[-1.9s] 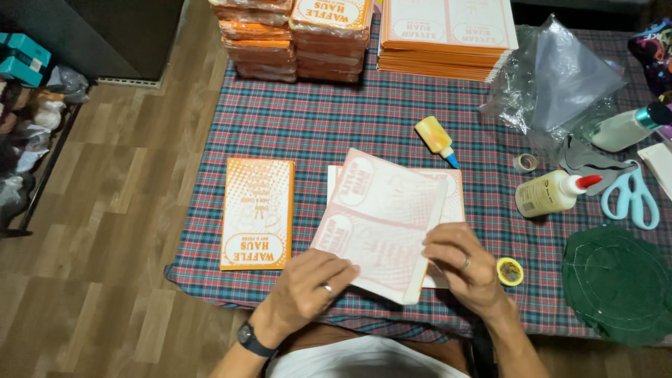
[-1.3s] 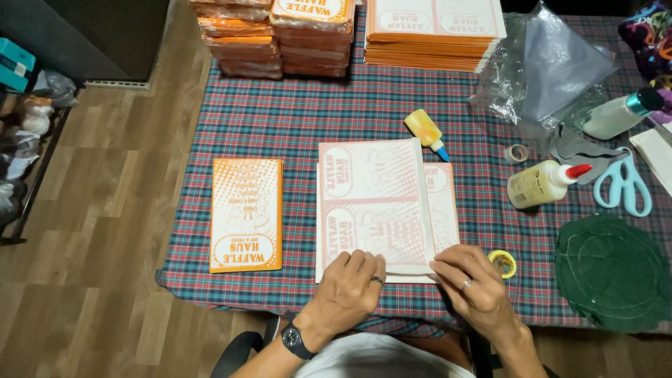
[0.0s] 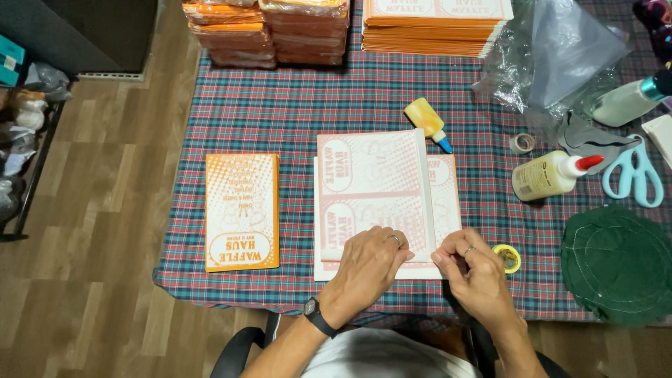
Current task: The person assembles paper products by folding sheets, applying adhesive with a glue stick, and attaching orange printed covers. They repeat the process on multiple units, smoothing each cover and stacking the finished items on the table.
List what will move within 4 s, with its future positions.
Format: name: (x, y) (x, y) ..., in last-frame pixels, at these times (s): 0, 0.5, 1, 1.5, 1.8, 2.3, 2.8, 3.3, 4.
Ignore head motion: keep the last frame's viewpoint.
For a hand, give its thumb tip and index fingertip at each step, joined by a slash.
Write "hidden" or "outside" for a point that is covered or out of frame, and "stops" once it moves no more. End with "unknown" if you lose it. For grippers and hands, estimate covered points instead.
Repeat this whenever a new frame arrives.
left hand: (412, 251)/(401, 255) (410, 249)/(402, 252) (408, 250)/(403, 242) (411, 260)/(400, 248) (362, 261)/(346, 259) (347, 255)/(339, 258) (335, 256)/(326, 262) (333, 258)/(337, 255) (333, 254)/(337, 260)
right hand: (437, 254)/(438, 259) (441, 250)/(439, 258) (441, 250)/(446, 248) (443, 274)/(435, 267) (421, 286)/(416, 266) (413, 287)/(411, 263) (414, 286)/(412, 264) (414, 285)/(411, 263) (412, 283)/(402, 265)

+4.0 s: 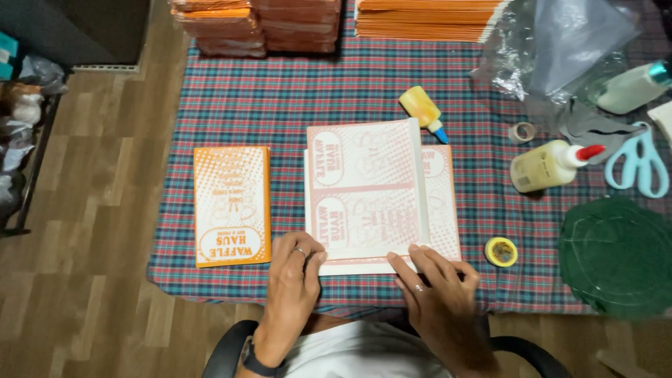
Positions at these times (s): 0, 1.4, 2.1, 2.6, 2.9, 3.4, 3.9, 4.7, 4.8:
small yellow tape roll: (501, 251) hidden (329, 273) (344, 269) (326, 268) (293, 266) (295, 256) (409, 261) (433, 263)
left hand: (319, 249)/(324, 254) (339, 277)/(362, 255) (327, 270)/(334, 251) (336, 270)/(351, 249) (330, 278)/(341, 248) (297, 269)/(292, 247) (298, 258)/(293, 236) (384, 282)/(372, 254) (387, 284)/(376, 257)
right hand: (400, 278)/(390, 259) (399, 283)/(392, 265) (398, 286)/(393, 261) (409, 282)/(420, 246) (407, 282)/(419, 246) (410, 282)/(425, 245) (408, 282)/(418, 246) (401, 274)/(411, 258) (424, 269)/(435, 260)

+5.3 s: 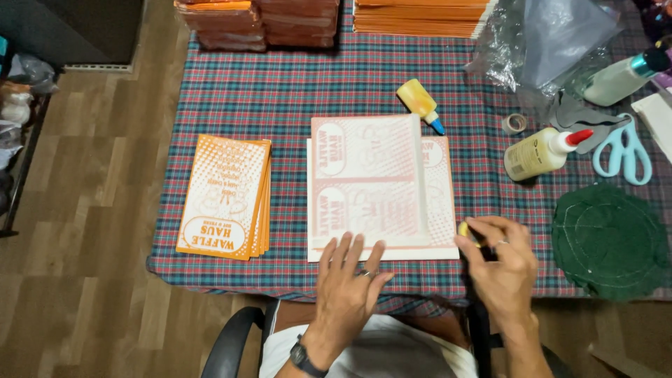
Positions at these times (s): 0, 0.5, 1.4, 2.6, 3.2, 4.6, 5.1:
printed Waffle Haus paper bag sheet: (370, 180) (348, 204) (346, 243) (360, 291) (354, 309) (391, 237) (379, 216)
small yellow tape roll: (469, 233) (405, 227) (488, 228) stops
left hand: (391, 274)/(382, 244) (388, 286)/(400, 267) (404, 299)/(399, 299) (373, 256)/(369, 252) (367, 259)/(363, 256) (384, 292)/(402, 276) (349, 272)/(360, 267)
right hand: (458, 236)/(471, 222) (394, 232)/(401, 216) (452, 232)/(436, 241) (418, 312)/(418, 290) (428, 298)/(420, 293) (475, 292)/(478, 278) (410, 279)/(402, 269)

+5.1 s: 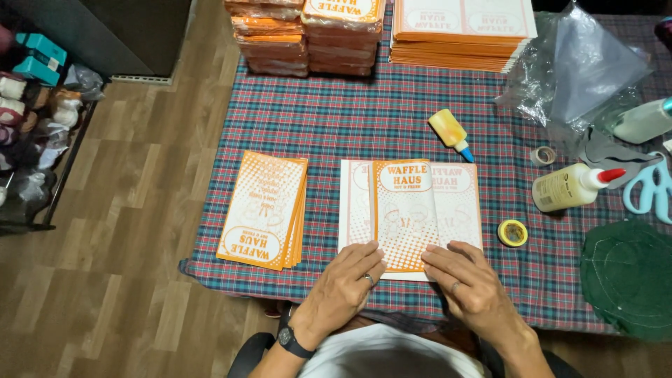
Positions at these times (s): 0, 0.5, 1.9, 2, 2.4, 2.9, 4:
small yellow tape roll: (512, 233) (512, 233) (512, 233) (512, 233) (512, 233) (520, 222) (434, 254)
left hand: (373, 268)/(385, 264) (374, 271)/(383, 265) (384, 250)/(380, 229) (388, 257)/(378, 226) (389, 257)/(384, 216) (391, 251)/(392, 223) (386, 255)/(404, 235)
right hand: (432, 278)/(425, 268) (430, 279)/(422, 268) (430, 279)/(423, 267) (430, 277)/(423, 268) (450, 265)/(445, 256) (503, 228)/(516, 225) (427, 262)/(431, 245)

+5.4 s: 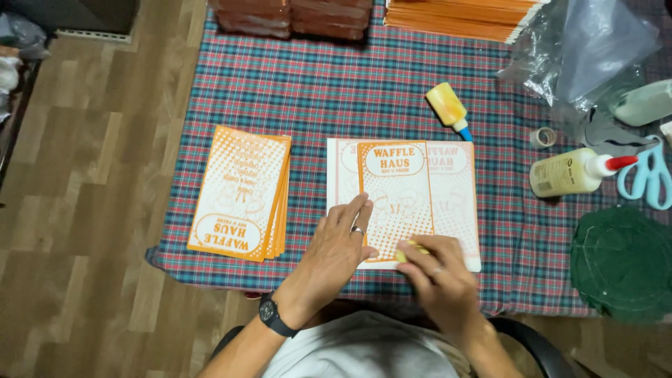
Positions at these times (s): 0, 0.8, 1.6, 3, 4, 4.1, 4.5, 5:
printed Waffle Haus paper bag sheet: (397, 201) (391, 206) (392, 209) (406, 265) (241, 172) (243, 172) (251, 177) (251, 177)
small yellow tape roll: (410, 252) (433, 254) (390, 208) (525, 236) (523, 224) stops
left hand: (376, 252)/(369, 201) (383, 249)/(368, 212) (388, 254)/(369, 214) (400, 293)/(394, 290) (286, 173)/(207, 124) (287, 174)/(209, 124) (352, 224)/(310, 185) (351, 196)/(323, 176)
right hand: (399, 262)/(401, 245) (427, 261)/(431, 241) (385, 218)/(386, 196) (521, 231)/(532, 218) (438, 258)/(455, 219) (438, 257)/(455, 219) (445, 243)/(470, 209) (451, 220)/(472, 205)

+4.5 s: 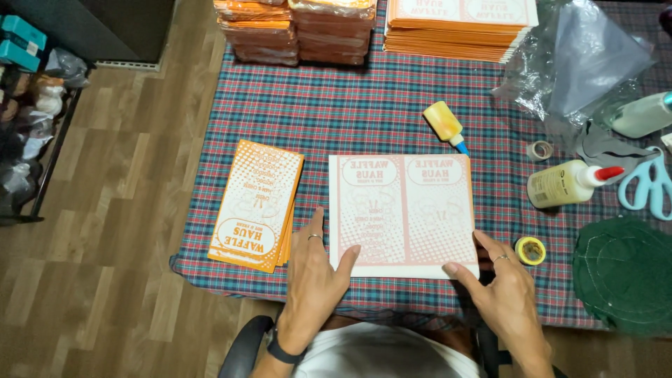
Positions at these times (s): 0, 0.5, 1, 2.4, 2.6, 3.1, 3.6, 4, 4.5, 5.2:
thin stack of unfolded printed sheets: (402, 215) (406, 214) (426, 197) (445, 293) (455, 306) (417, 240) (434, 196) (426, 211) (435, 218) (435, 215)
left hand: (357, 247)/(317, 209) (357, 219)/(330, 200) (365, 214)/(348, 204) (368, 222)/(380, 184) (378, 221)/(398, 203) (373, 238)/(362, 214) (354, 219)/(349, 187) (359, 232)/(332, 201) (377, 241)/(365, 226) (378, 234)/(365, 213)
right hand: (452, 266)/(478, 231) (458, 242)/(480, 227) (472, 237)/(491, 223) unknown

